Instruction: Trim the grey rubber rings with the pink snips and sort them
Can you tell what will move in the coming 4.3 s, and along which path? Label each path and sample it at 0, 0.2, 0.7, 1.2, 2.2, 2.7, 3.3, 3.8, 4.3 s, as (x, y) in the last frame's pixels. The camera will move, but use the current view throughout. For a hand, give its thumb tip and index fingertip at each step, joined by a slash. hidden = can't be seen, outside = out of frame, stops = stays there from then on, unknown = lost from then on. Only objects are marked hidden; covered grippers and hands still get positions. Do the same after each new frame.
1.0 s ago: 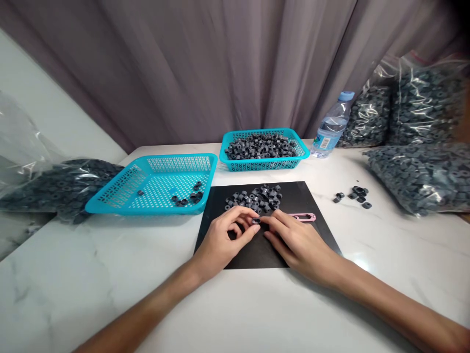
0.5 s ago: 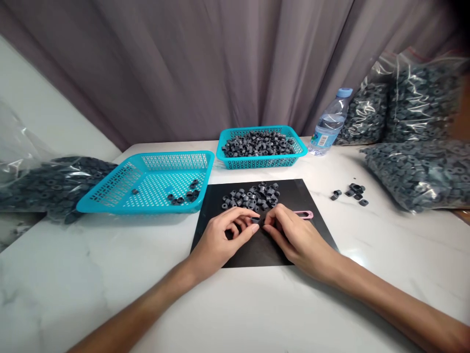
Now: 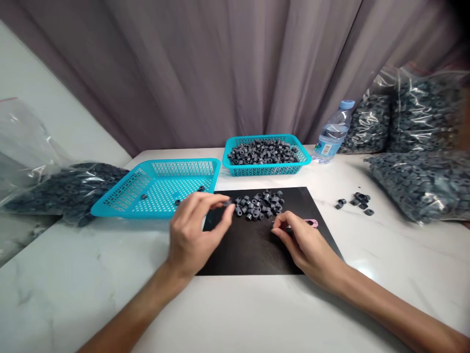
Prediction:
grey rubber ring: (228, 202) (207, 188) hidden hidden hidden hidden hidden hidden hidden
left hand: (228, 209)/(229, 203) (205, 192)/(204, 188) (212, 201)/(219, 193) (257, 242)/(263, 237) (259, 243)/(264, 239) (261, 244)/(266, 242) (260, 243)/(266, 242) (270, 243)/(271, 240) (268, 241)/(268, 237)
right hand: (278, 229)/(278, 232) (278, 232)/(276, 236) (274, 234)/(273, 235) (271, 241)/(268, 237) (273, 245)/(267, 232) (274, 247)/(269, 235) (274, 247)/(271, 239) (275, 248)/(274, 242) (281, 240)/(282, 228)

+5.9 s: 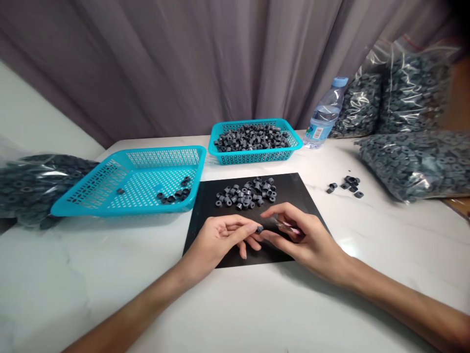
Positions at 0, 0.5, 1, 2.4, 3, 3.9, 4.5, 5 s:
pink snips: (288, 227) (284, 239) (358, 169) (347, 168) (277, 235) (278, 237) (284, 236) (282, 242)
grey rubber ring: (259, 229) (260, 224) hidden (333, 177) stops
grey rubber ring: hidden hidden hidden (215, 207) (252, 230) (257, 233) stops
left hand: (258, 227)/(262, 234) (252, 225)/(255, 221) (228, 212)/(236, 207) (216, 209)/(218, 206) (250, 232)/(250, 229) (255, 231)/(256, 234) (256, 232)/(262, 234) (257, 229)/(257, 246)
right hand: (266, 235)/(264, 223) (274, 227)/(269, 224) (363, 172)/(360, 171) (346, 171)/(350, 176) (274, 234)/(269, 236) (269, 238)/(263, 230) (275, 236)/(265, 235) (272, 243)/(263, 235)

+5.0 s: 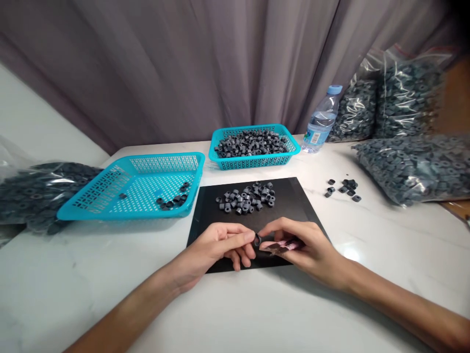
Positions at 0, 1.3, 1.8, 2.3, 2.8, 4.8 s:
pink snips: (281, 246) (281, 237) (286, 229) (284, 219) (281, 224) (272, 238)
grey rubber ring: (257, 240) (258, 241) (256, 239) (253, 228) (220, 198) (177, 176)
left hand: (257, 233)/(256, 250) (258, 235)/(256, 257) (257, 233)/(255, 254) (253, 223)/(253, 239) (213, 206)/(218, 202) (176, 201)/(173, 205)
right hand: (271, 247)/(263, 239) (265, 241)/(262, 246) (269, 230)/(264, 240) (271, 220)/(269, 230) (272, 224)/(268, 231) (270, 239)/(272, 249)

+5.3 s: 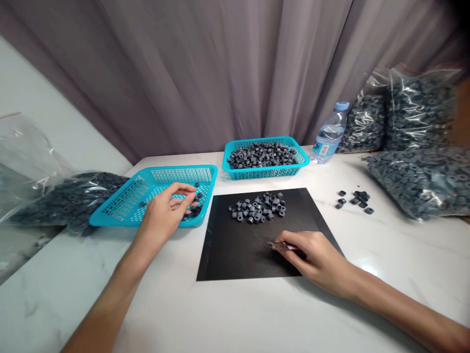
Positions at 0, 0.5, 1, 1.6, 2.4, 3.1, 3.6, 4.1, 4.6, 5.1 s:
grey rubber ring: hidden (242, 219) (247, 226) (250, 230) (246, 235) (243, 236) (247, 235) (253, 233) (263, 235) (264, 237)
left hand: (197, 193)/(194, 193) (245, 217)/(241, 217) (252, 220)/(248, 229) (251, 222)/(249, 232) (254, 223)/(249, 241) (252, 221)/(243, 237) (255, 222)/(249, 235) (255, 223)/(250, 230) (262, 237)/(260, 236) (264, 234)/(263, 237)

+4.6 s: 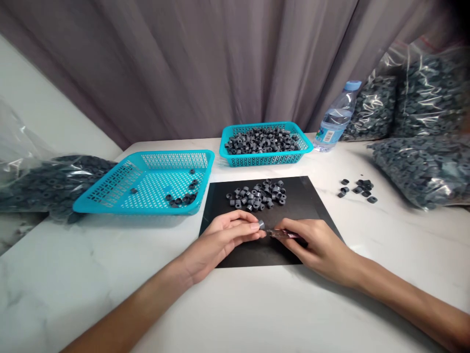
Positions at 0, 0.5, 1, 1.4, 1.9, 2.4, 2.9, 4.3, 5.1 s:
pink snips: (283, 233) (283, 233) (284, 231) (286, 227) (280, 225) (278, 227) (284, 232) (362, 183) (288, 200)
grey rubber ring: (261, 224) (262, 226) (263, 227) (264, 226) (264, 226) (263, 226) (267, 231) hidden hidden
left hand: (260, 226)/(258, 224) (262, 222)/(261, 225) (262, 224)/(260, 227) (264, 226)/(259, 228) (263, 226)/(259, 227) (265, 229)/(261, 227) (269, 229)/(264, 232) (225, 208)/(230, 207) (260, 226)/(259, 224)
right hand: (282, 235)/(282, 245) (282, 234)/(282, 244) (283, 233)/(280, 242) (280, 231)/(282, 238) (281, 227)/(269, 231) (281, 230)/(269, 234) (274, 246)/(271, 234) (356, 183)/(369, 191) (291, 204)/(278, 192)

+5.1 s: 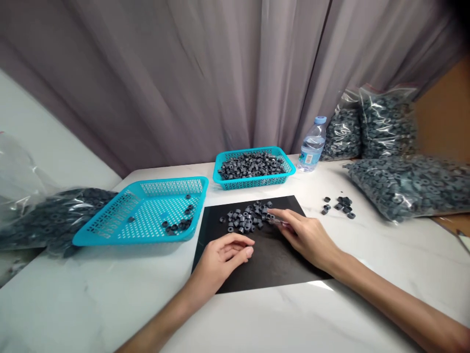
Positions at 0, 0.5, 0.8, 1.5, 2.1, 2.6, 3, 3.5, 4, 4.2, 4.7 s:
pink snips: (280, 222) (283, 225) (282, 238) (283, 245) (282, 243) (280, 244) stops
grey rubber ring: (248, 247) (252, 247) (254, 246) (254, 245) (249, 244) (252, 246) (252, 248) (252, 250) (246, 243) (246, 244) (218, 217)
grey rubber ring: hidden hidden (274, 233) (266, 239) stops
left hand: (254, 249)/(253, 247) (257, 254)/(257, 245) (259, 252)/(260, 244) (256, 246)/(261, 244) (253, 243)/(256, 238) (257, 251)/(259, 240) (255, 254)/(253, 248) (255, 256)/(259, 247) (247, 242)/(252, 241) (247, 245)/(252, 243) (218, 224)/(216, 222)
right hand: (283, 225)/(270, 214) (287, 225)/(280, 224) (284, 240)/(279, 237) (285, 245)/(277, 239) (284, 243)/(275, 234) (283, 243)/(275, 238) (283, 244)/(275, 238) (282, 244)/(271, 236) (279, 243)/(268, 234) stops

